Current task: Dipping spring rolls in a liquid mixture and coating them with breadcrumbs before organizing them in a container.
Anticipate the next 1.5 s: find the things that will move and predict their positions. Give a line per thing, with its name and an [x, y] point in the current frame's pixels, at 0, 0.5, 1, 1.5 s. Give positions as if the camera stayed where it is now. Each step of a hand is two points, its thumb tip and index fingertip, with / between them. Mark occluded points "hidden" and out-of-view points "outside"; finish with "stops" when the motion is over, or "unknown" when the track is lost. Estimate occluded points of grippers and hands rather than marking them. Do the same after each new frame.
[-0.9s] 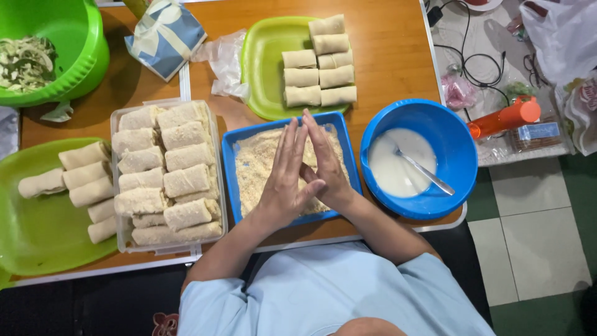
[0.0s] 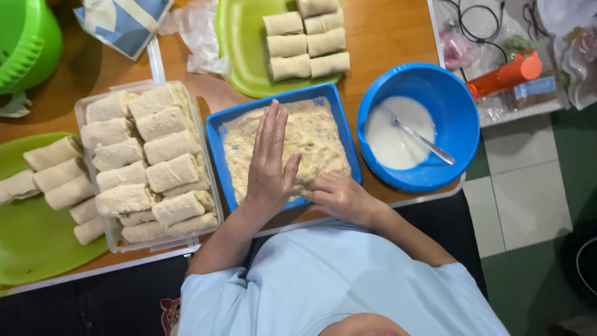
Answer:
blue rectangular tray of breadcrumbs: [283, 152] [287, 148] [288, 139] [290, 143]
right hand: [313, 213]/[309, 200] [313, 203]/[314, 198] [313, 195]/[313, 188] [315, 201]/[313, 191]

